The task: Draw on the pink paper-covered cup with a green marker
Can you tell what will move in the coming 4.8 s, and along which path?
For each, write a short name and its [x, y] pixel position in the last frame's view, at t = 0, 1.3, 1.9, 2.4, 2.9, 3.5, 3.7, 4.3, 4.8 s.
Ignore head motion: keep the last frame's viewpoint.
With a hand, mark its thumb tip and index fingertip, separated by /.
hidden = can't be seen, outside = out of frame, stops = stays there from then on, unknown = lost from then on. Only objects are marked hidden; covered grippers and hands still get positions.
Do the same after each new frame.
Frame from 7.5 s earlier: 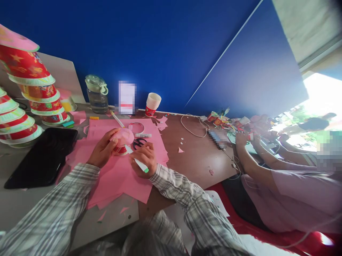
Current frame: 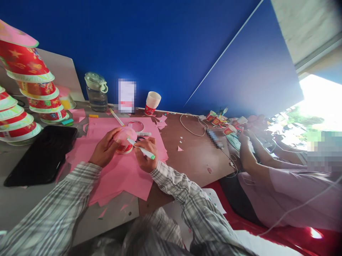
left hand: [119, 140]/[120, 128] [126, 145]/[122, 128] stops

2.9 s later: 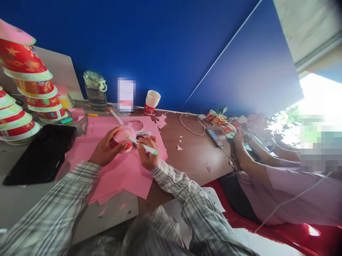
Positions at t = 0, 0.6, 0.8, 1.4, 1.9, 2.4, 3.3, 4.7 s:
white marker with green end: [144, 146] [142, 146] [140, 147] [140, 146] [141, 146] [142, 145] [142, 141] [136, 139]
left hand: [125, 144]/[120, 128] [125, 144]/[121, 127] [125, 144]/[121, 128] [125, 144]/[120, 128] [125, 145]/[121, 128] [125, 144]/[120, 128] [127, 148]/[115, 124] [131, 154]/[114, 127]
right hand: [138, 145]/[136, 143] [137, 145]/[135, 143] [135, 146]/[133, 143] [135, 144]/[133, 143] [136, 144]/[134, 142] [137, 143]/[135, 141] [137, 146]/[136, 136] [129, 146]/[131, 133]

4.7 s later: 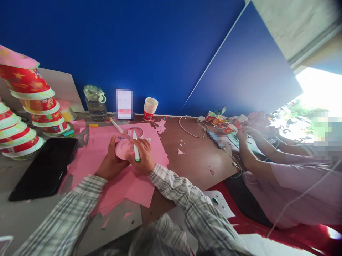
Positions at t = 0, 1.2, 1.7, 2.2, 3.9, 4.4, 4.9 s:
left hand: [132, 161]/[114, 136] [121, 149]/[125, 140] unknown

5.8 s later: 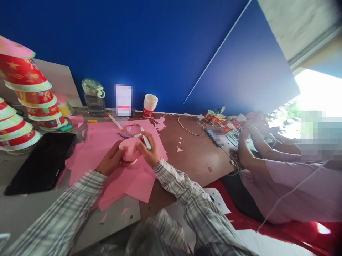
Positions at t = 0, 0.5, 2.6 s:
white marker with green end: [146, 140] [141, 135] [140, 148]
right hand: [137, 143]/[141, 133] [135, 139]/[135, 132] [136, 147]/[132, 144]

